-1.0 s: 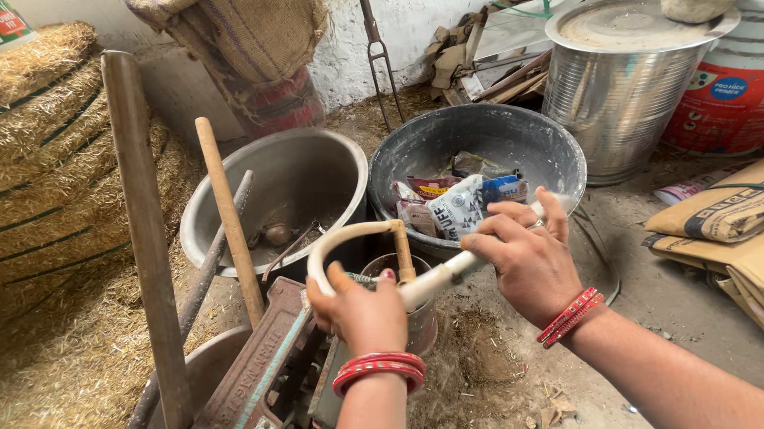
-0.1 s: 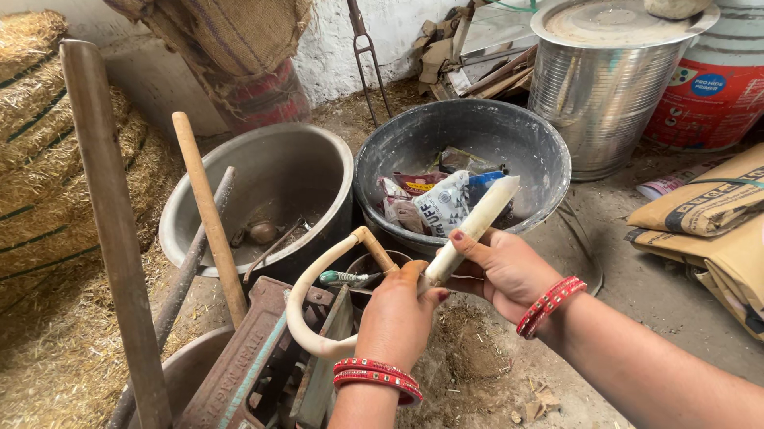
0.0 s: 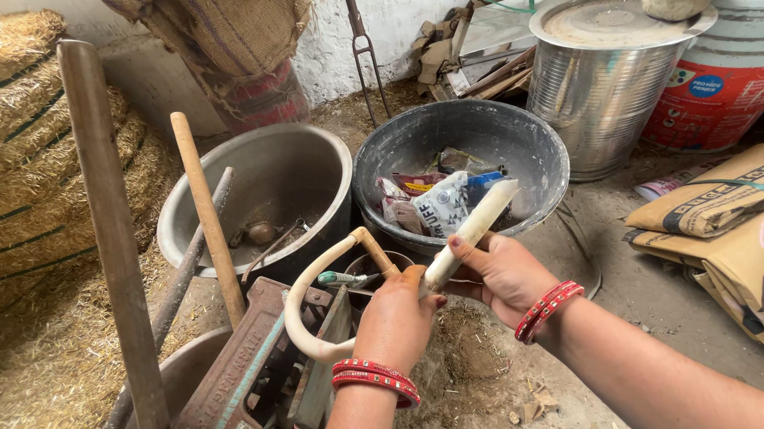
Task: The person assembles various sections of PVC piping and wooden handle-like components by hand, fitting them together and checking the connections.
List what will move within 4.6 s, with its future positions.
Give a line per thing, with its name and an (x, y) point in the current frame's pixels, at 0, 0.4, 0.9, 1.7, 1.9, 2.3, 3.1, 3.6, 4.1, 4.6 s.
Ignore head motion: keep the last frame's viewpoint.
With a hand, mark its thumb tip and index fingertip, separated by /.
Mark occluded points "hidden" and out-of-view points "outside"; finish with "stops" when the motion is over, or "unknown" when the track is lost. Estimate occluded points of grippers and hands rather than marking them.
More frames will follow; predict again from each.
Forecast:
curved cream PVC pipe with elbow: (388, 315) (387, 313) (388, 308) (403, 291) (413, 281) (421, 278) (403, 269) (422, 252) (433, 262) (451, 270)
left hand: (437, 297)/(423, 277) (435, 285)/(416, 267) (439, 287)/(415, 255) (432, 279)/(419, 266) (430, 272)/(423, 251) (443, 268)/(433, 241) (425, 280)/(414, 253) (424, 270)/(407, 235) (438, 267)/(442, 249) (451, 287)/(447, 263)
right hand: (451, 240)/(447, 242) (438, 262)/(436, 245) (440, 249)/(435, 243) (455, 246)/(450, 238) (464, 239)/(459, 227) (475, 232)/(474, 221) (455, 274)/(450, 231) (486, 252)/(476, 231) (471, 272)/(456, 246) (489, 274)/(471, 251)

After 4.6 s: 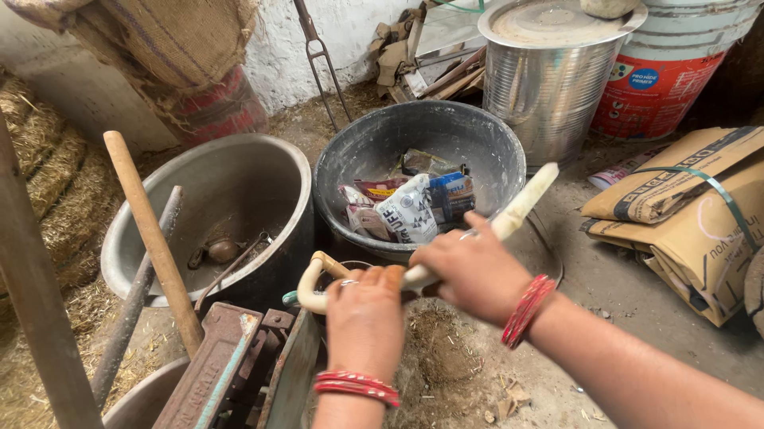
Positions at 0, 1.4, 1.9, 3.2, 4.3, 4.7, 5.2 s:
curved cream PVC pipe with elbow: (400, 282) (429, 246) (440, 240) (454, 227) (462, 296) (475, 332) (476, 346)
left hand: (401, 300)/(396, 276) (372, 256)/(391, 228) (347, 271)/(352, 248) (317, 245)/(319, 241) (382, 319)/(366, 302) (410, 386)/(401, 377) outside/(402, 405)
right hand: (438, 284)/(419, 262) (444, 269)/(439, 237) (452, 266)/(443, 229) (458, 268)/(454, 227) (420, 296)/(413, 256) (432, 327)/(426, 292) (429, 343)/(422, 304)

